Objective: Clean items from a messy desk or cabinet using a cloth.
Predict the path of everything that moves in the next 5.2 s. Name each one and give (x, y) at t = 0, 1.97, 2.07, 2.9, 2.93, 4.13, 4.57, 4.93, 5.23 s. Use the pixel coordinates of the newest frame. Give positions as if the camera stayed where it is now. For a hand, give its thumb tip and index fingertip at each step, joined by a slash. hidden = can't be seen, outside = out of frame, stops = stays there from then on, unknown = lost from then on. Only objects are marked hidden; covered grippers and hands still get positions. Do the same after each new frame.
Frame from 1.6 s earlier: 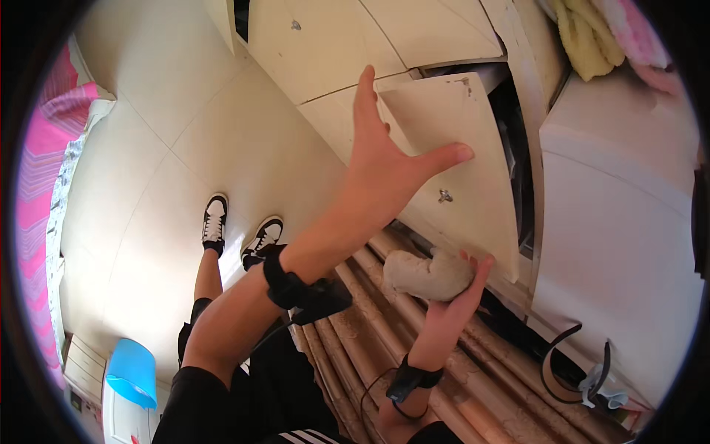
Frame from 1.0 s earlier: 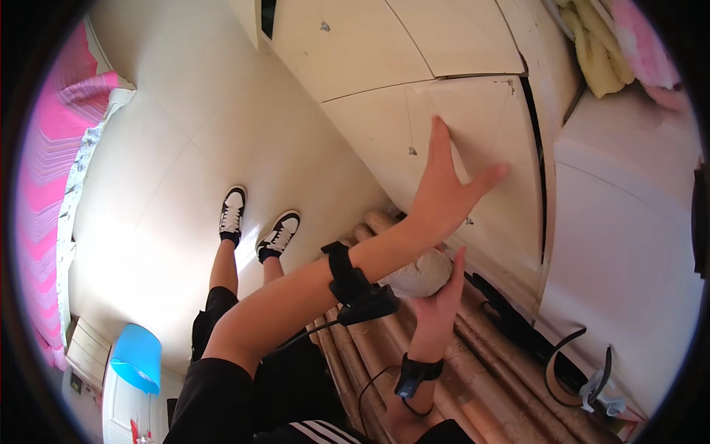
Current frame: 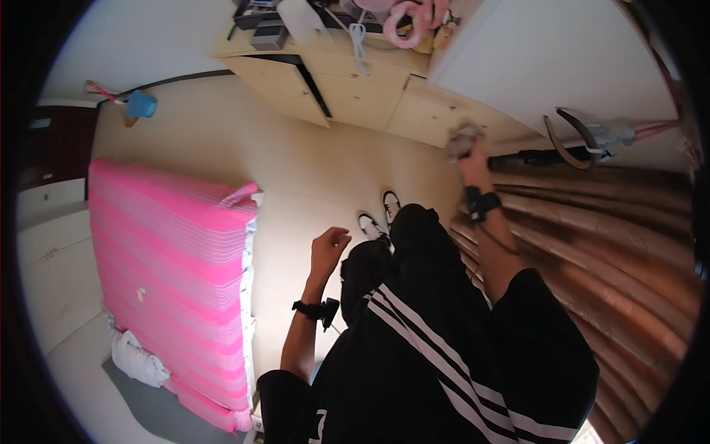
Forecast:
grey-beige cleaning cloth: (463, 140) (373, 191) (373, 189) (369, 190) (369, 190) (323, 159) stops
tall cream cabinet door: (280, 89) (273, 74) (272, 72) (271, 73) (271, 73) (249, 95) (250, 88) (249, 86) (240, 91)
left hand: (348, 241)/(344, 234) (273, 64)/(279, 73) (265, 61)/(279, 71) (275, 67)/(279, 73) (275, 67)/(278, 74) (264, 113)/(262, 107) (270, 105)/(266, 101) (270, 105)/(265, 101) (270, 112)/(263, 103)
right hand: (466, 134)/(455, 129) (382, 190)/(375, 181) (382, 188)/(375, 180) (376, 187)/(370, 181) (378, 186)/(371, 180) (327, 148)/(329, 146) (333, 151)/(332, 151) (338, 154)/(335, 153) (330, 152)/(329, 150)

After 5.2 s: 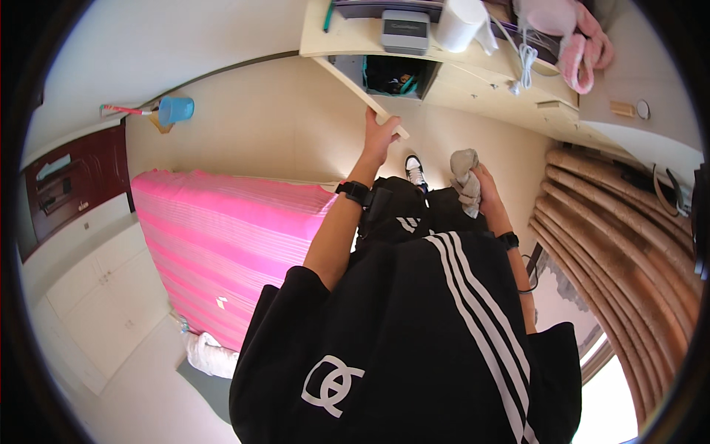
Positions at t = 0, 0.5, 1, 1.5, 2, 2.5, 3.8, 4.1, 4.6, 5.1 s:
grey-beige cleaning cloth: (465, 178) (426, 133) (369, 93) (365, 90) (356, 82) (369, 83) (479, 178) (483, 171) (501, 159) (500, 103)
tall cream cabinet door: (357, 94) (349, 96) (352, 100) (351, 97) (350, 98) (350, 97) (352, 85) (366, 76) (375, 75) (389, 80)
left hand: (399, 120)/(380, 104) (400, 126)/(379, 106) (395, 137)/(370, 117) (394, 136)/(368, 115) (396, 133)/(368, 111) (396, 131)/(374, 108) (410, 109)/(382, 101) (419, 82)/(390, 84) (403, 66)/(398, 77) (421, 81)/(424, 75)
right hand: (470, 167)/(465, 162) (426, 123)/(421, 95) (356, 89)/(341, 63) (353, 89)/(337, 66) (354, 72)/(334, 58) (362, 70)/(339, 59) (477, 162)/(468, 151) (487, 158)/(480, 142) (501, 142)/(491, 124) (496, 89)/(479, 75)

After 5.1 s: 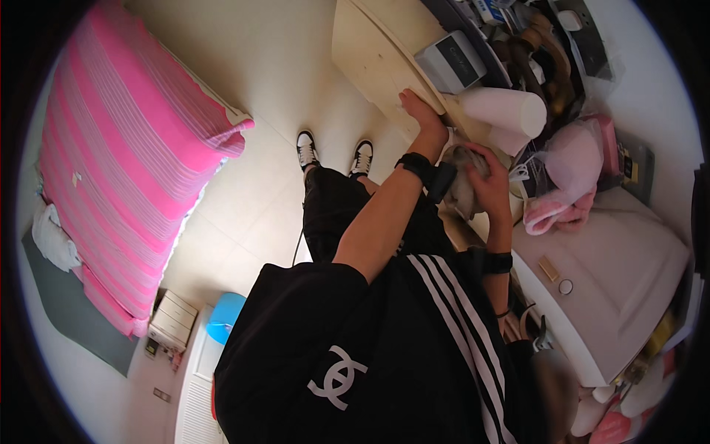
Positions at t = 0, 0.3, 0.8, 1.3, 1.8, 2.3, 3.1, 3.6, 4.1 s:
grey-beige cleaning cloth: (461, 181) (469, 180) (465, 179) (457, 175) (424, 163) (334, 117) (365, 38) outside outside
left hand: (403, 92)/(409, 89) (406, 86)/(428, 81) (400, 72)/(403, 73) (409, 79)/(433, 88) (429, 110)/(425, 122) (337, 102)/(342, 64) outside outside outside
right hand: (469, 168)/(467, 146) (476, 166)/(471, 147) (475, 165)/(472, 147) (471, 165)/(470, 147) (442, 154)/(448, 142) (343, 112)/(331, 104) (359, 47)/(386, 48) outside (372, 5)/outside

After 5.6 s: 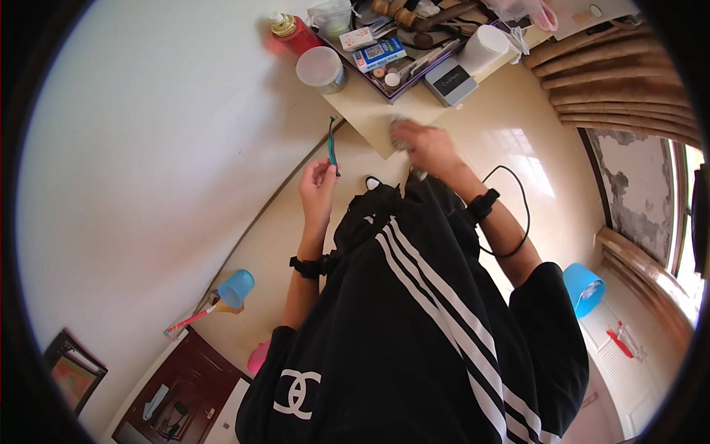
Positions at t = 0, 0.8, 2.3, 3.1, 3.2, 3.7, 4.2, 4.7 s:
grey-beige cleaning cloth: (404, 139) (413, 157) (475, 106) (431, 121) (439, 112) (402, 151) (422, 116) (456, 113)
green razor: (332, 145) (367, 110) (381, 102) stops
grey metal tin with black label: (450, 82) (450, 82) (445, 86) (412, 128) (415, 128) (406, 117) (394, 125) (359, 114)
left hand: (333, 166)/(329, 160) (372, 127)/(360, 115) (448, 114)/(424, 82) (420, 148)/(397, 103) (417, 150)/(399, 104) (403, 159)/(379, 111) (402, 156)/(366, 106) (360, 137)/(318, 107)
right hand: (415, 146)/(398, 134) (425, 157)/(408, 137) (479, 108)/(487, 85) (447, 139)/(438, 104) (445, 137)/(439, 101) (421, 169)/(402, 144) (433, 141)/(417, 110) (458, 127)/(454, 90)

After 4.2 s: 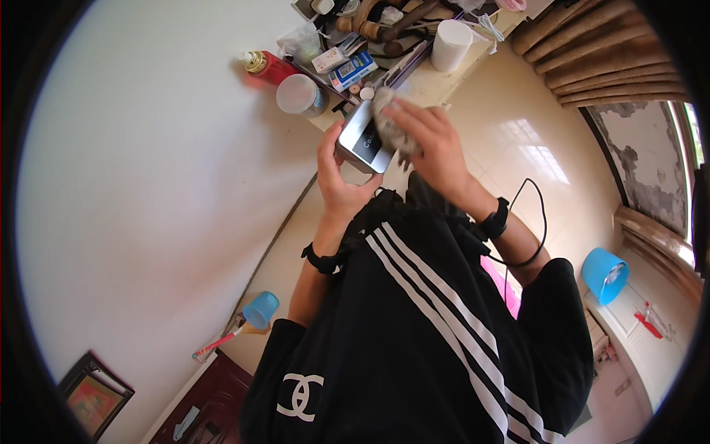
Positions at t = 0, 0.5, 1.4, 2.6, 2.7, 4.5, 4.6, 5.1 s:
grey-beige cleaning cloth: (394, 125) (429, 116) (378, 155) (393, 130) (397, 123) (492, 172) (498, 185) (498, 187)
grey metal tin with black label: (367, 139) (332, 134) (345, 140) (354, 172) (354, 171) (408, 116) (408, 117) (408, 103)
left hand: (385, 167)/(340, 125) (338, 155)/(299, 132) (321, 153)/(342, 130) (364, 197)/(338, 156) (366, 198)/(339, 156) (418, 136)/(403, 104) (419, 136)/(405, 105) (419, 125)/(403, 94)
right hand: (411, 148)/(387, 121) (435, 130)/(422, 94) (405, 178)/(382, 168) (402, 143)/(384, 132) (409, 134)/(392, 119) (493, 166)/(492, 157) (498, 175)/(499, 167) (501, 179)/(503, 168)

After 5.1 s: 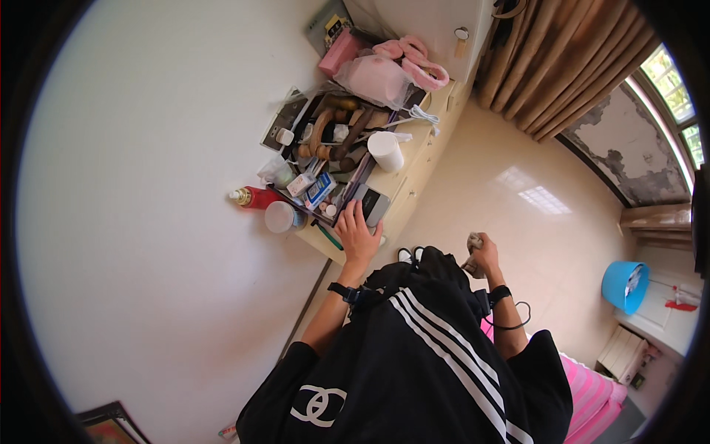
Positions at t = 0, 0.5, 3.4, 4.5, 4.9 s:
grey-beige cleaning cloth: (475, 253) (497, 239) (495, 153) (499, 121) (494, 117)
left hand: (381, 223)/(360, 201) (393, 181)/(357, 153) (218, 13)/(225, 5) (373, 75)/(343, 103) (382, 74)/(347, 101)
right hand: (476, 244)/(476, 234) (503, 232)/(505, 219) (493, 150)/(487, 134) (503, 120)/(488, 108) (497, 116)/(482, 104)

